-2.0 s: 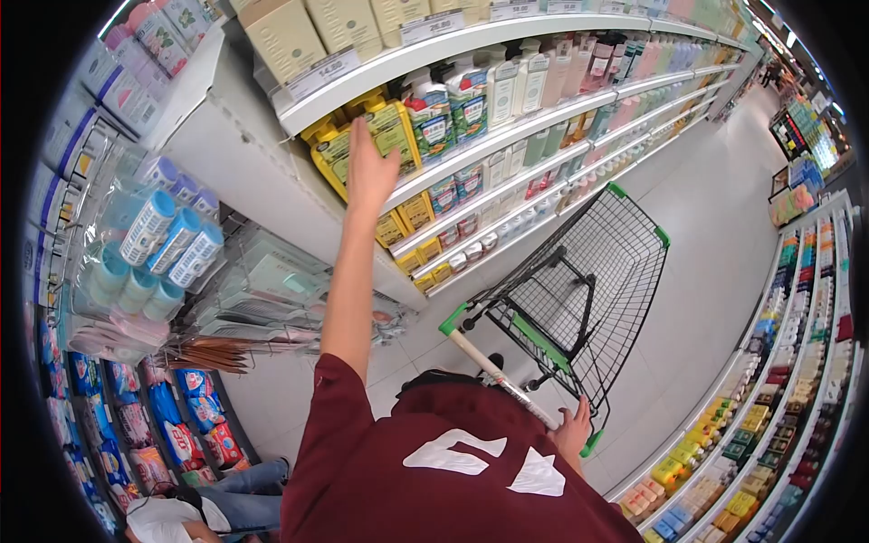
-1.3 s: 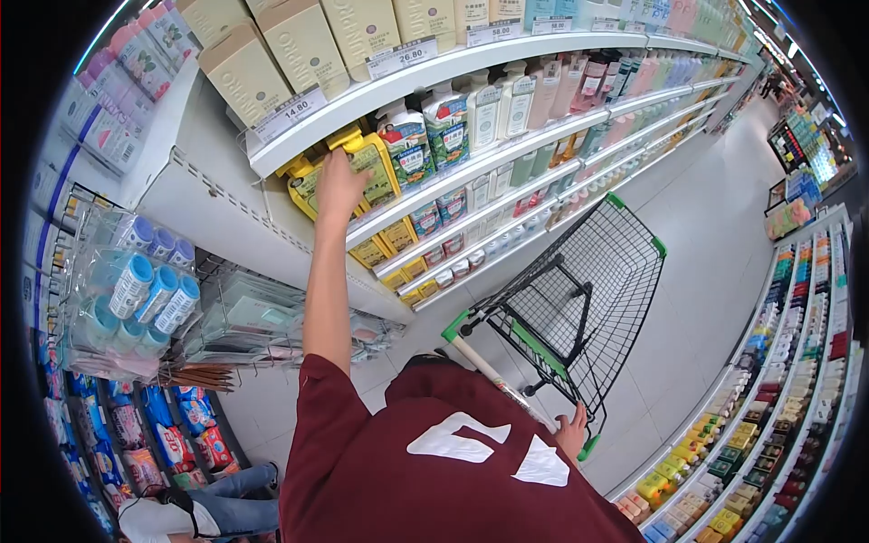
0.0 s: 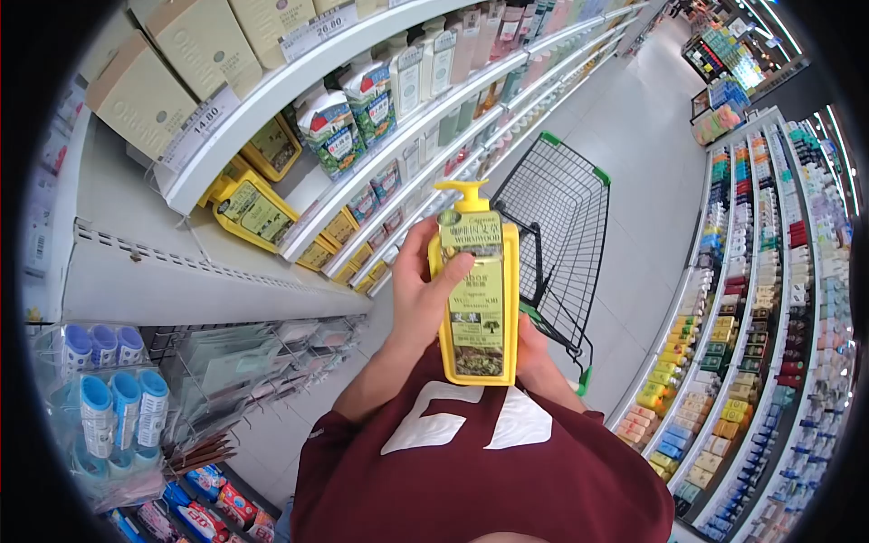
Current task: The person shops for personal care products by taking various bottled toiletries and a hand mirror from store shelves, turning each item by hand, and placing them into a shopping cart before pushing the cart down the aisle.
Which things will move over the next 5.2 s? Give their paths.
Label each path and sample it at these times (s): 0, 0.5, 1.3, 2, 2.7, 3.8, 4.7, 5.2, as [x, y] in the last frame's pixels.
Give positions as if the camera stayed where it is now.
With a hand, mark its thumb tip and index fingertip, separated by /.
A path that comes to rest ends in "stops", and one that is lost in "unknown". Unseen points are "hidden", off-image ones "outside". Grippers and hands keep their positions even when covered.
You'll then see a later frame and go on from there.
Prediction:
yellow pump bottle: [475, 292] [465, 295] [498, 280] [468, 277] [447, 291] [559, 281] [533, 275] [537, 269]
left hand: [469, 258]/[449, 219] [431, 288]/[421, 236] [474, 276]/[461, 223] [436, 288]/[470, 262] [404, 292]/[455, 277] [565, 282]/[558, 265] [520, 300]/[523, 298] [520, 297]/[521, 292]
right hand: [526, 316]/[471, 291] [514, 304]/[464, 288] [542, 292]/[484, 281] [497, 322]/[506, 273] [470, 328]/[487, 275] [567, 281]/[559, 279] [531, 273]/[541, 271] [535, 279]/[535, 276]

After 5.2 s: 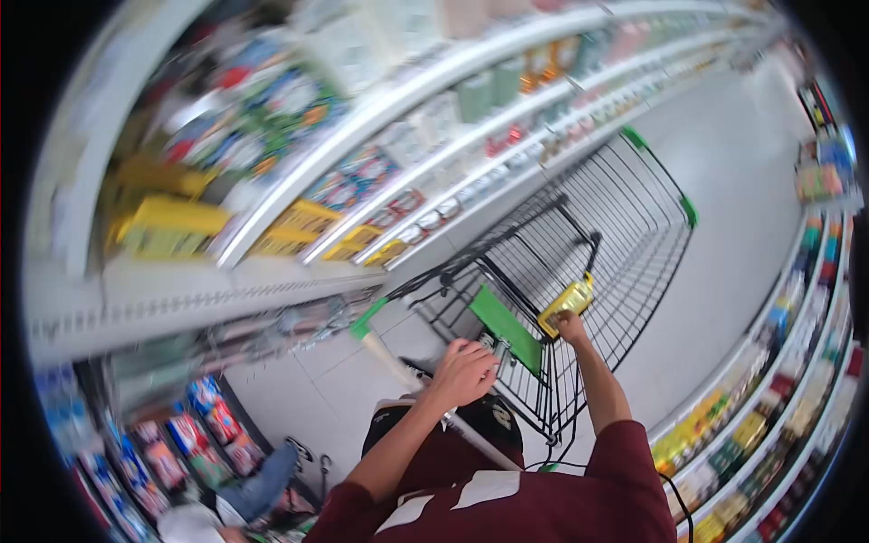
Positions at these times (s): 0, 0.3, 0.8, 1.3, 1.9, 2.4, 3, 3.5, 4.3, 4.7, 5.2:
yellow pump bottle: [566, 305] [555, 319] [522, 337] [522, 337] [522, 337] [522, 337] [522, 337] [522, 337] [522, 337] [522, 337] hidden
packaged pink hand mirror: hidden hidden [81, 434] [81, 434] [81, 434] [91, 461] [109, 483] [320, 497] [422, 514] [505, 518] [538, 514]
black shopping cart with green trim: [557, 278] [540, 301] [497, 349] [467, 362] [455, 356] [446, 357] [457, 352] [496, 344] stops
left hand: [490, 372]/[496, 364] [466, 403]/[471, 391] [414, 456]/[420, 452] [160, 469]/[155, 463] [88, 436]/[86, 430] [101, 463]/[92, 454] [121, 491]/[101, 465] [310, 503]/[315, 487] [382, 511]/[397, 496] outside/[499, 508] [498, 532]/[520, 493]
right hand: [556, 320]/[559, 315] [529, 362]/[530, 353] [442, 456]/[468, 434] [414, 467]/[433, 452] [414, 464]/[427, 448] [417, 465]/[426, 450] [420, 465]/[435, 449] [351, 529]/[344, 491] [408, 534]/[434, 515] [448, 540]/[484, 536] [472, 541]/[523, 539]

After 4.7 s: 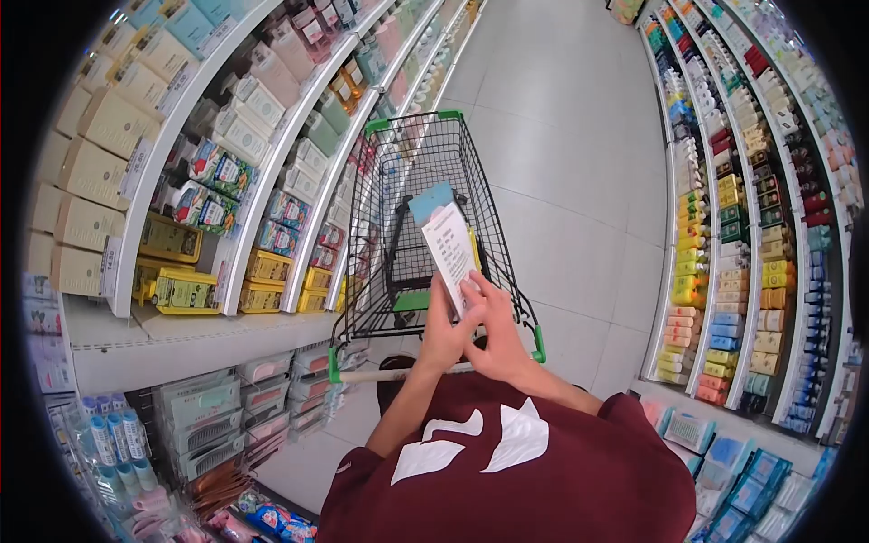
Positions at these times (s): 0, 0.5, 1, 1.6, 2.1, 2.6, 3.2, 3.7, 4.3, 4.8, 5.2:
packaged pink hand mirror: [447, 244] [461, 235] [511, 227] [489, 187] [483, 188] [473, 191] [470, 191] [470, 192] [468, 193] [462, 262] [449, 251]
black shopping cart with green trim: [424, 224] [424, 224] [424, 224] [424, 224] [424, 224] [424, 224] [424, 224] [424, 224] [424, 224] [426, 219] [414, 202]
left hand: [480, 306]/[459, 267] [471, 278]/[469, 254] [496, 301]/[494, 255] [450, 300]/[441, 259] [453, 307]/[444, 267] [451, 309]/[443, 270] [449, 308]/[443, 271] [449, 308]/[444, 273] [442, 305]/[440, 274] [417, 330]/[411, 316] [413, 329]/[409, 313]
right hand: [461, 335]/[464, 287] [478, 320]/[495, 269] [498, 270]/[503, 242] [502, 243]/[496, 211] [504, 251]/[500, 216] [503, 252]/[498, 215] [498, 252]/[492, 220] [499, 254]/[492, 222] [493, 251]/[488, 215] [460, 266]/[461, 257] [448, 257]/[454, 250]

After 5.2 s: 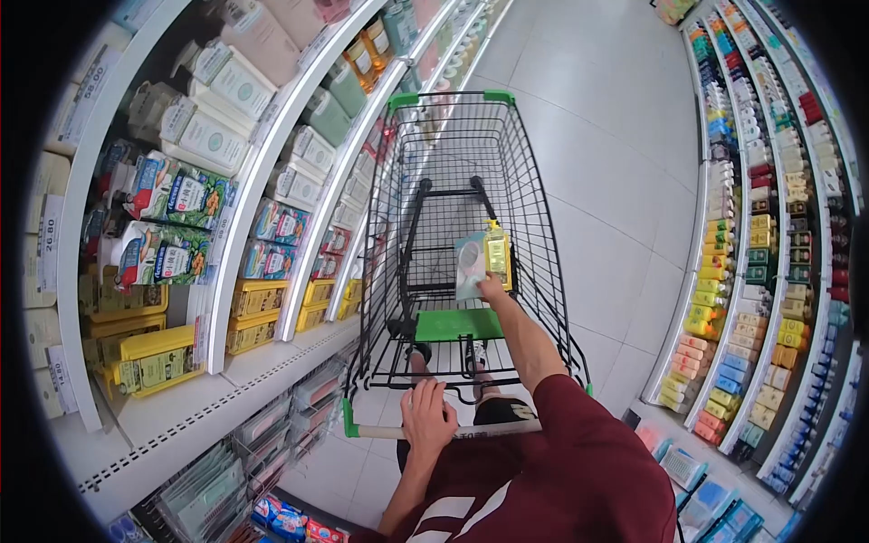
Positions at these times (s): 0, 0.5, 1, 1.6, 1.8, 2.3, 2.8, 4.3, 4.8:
packaged pink hand mirror: [471, 263] [515, 160] stops
white pump bottle: [234, 81] [234, 81] [234, 81] [234, 81] [234, 81] [234, 81] [234, 81] [253, 77] [386, 50]
black shopping cart with green trim: [455, 238] [465, 226] [484, 233] [501, 166] [498, 138] [500, 97] [513, 96] [530, 82] [530, 82]
left hand: [446, 404]/[441, 385] [442, 393]/[443, 372] [451, 339]/[452, 321] [463, 240]/[461, 233] [467, 212]/[464, 208] [465, 155]/[469, 141] [214, 80]/[176, 80] [235, 95]/[214, 36] [336, 37]/[328, 13]
right hand: [476, 282]/[483, 271] [517, 356]/[515, 347] [529, 357]/[539, 327] [543, 282]/[549, 251] [546, 257]/[552, 226] [558, 217]/[559, 187] [571, 180]/[571, 171] [344, 108]/[316, 109] [474, 106]/[389, 113]

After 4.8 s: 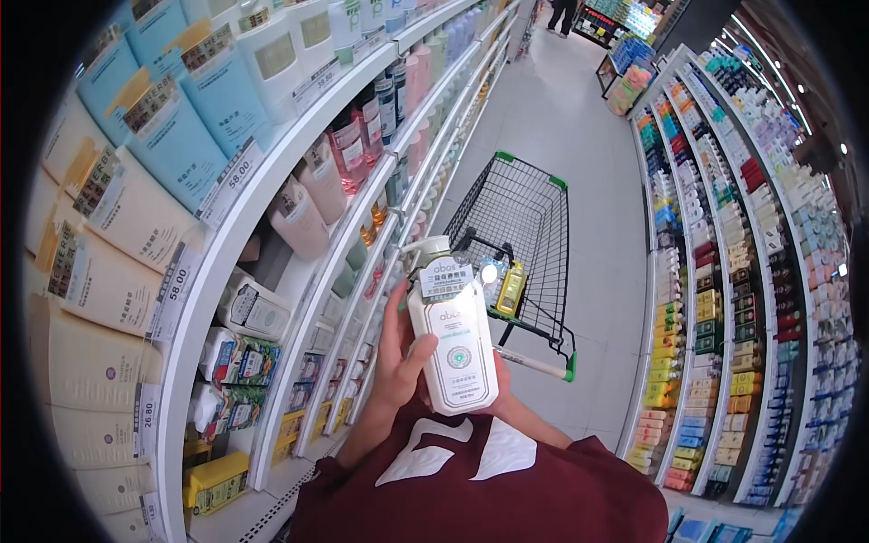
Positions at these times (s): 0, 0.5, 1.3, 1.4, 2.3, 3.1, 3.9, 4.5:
white pump bottle: [454, 333] [488, 313] [479, 311] [452, 314] [433, 331] [442, 320] [507, 297] [540, 232]
left hand: [434, 337]/[405, 281] [448, 355]/[436, 305] [449, 359]/[424, 301] [455, 363]/[432, 304] [396, 329]/[450, 314] [411, 333]/[443, 312] [479, 334]/[462, 295] [516, 292]/[498, 263]
right hand: [492, 347]/[438, 346] [515, 329]/[462, 325] [490, 368]/[463, 324] [464, 381]/[475, 316] [459, 374]/[472, 314] [466, 367]/[490, 307] [503, 330]/[492, 298] [514, 280]/[520, 273]

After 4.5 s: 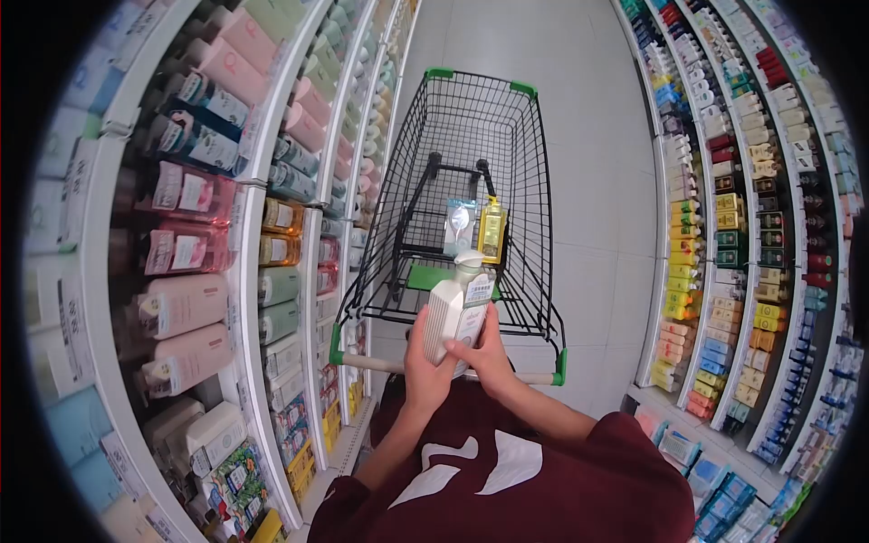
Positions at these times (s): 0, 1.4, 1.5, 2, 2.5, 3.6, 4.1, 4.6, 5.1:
packaged pink hand mirror: [460, 225] [460, 225] [460, 225] [461, 210] [443, 125] stops
white pump bottle: [458, 312] [435, 199] [425, 198] stops
black shopping cart with green trim: [466, 204] [461, 211] [459, 209] [460, 208] [461, 208] [436, 201] [429, 211] [423, 219] [438, 189]
left hand: [457, 346]/[426, 308] [467, 293]/[461, 278] [467, 294]/[461, 278] [470, 294]/[464, 279] [469, 293]/[462, 278] [213, 389]/[187, 403] [198, 363]/[178, 371] [197, 362]/[174, 368] [194, 374]/[158, 373]
right hand: [446, 345]/[465, 303] [429, 223]/[453, 217] [440, 220]/[457, 217] [468, 211]/[469, 202] [484, 153]/[498, 151] [441, 341]/[438, 335] [420, 357]/[415, 349] [418, 371]/[414, 361] [428, 318]/[444, 308]

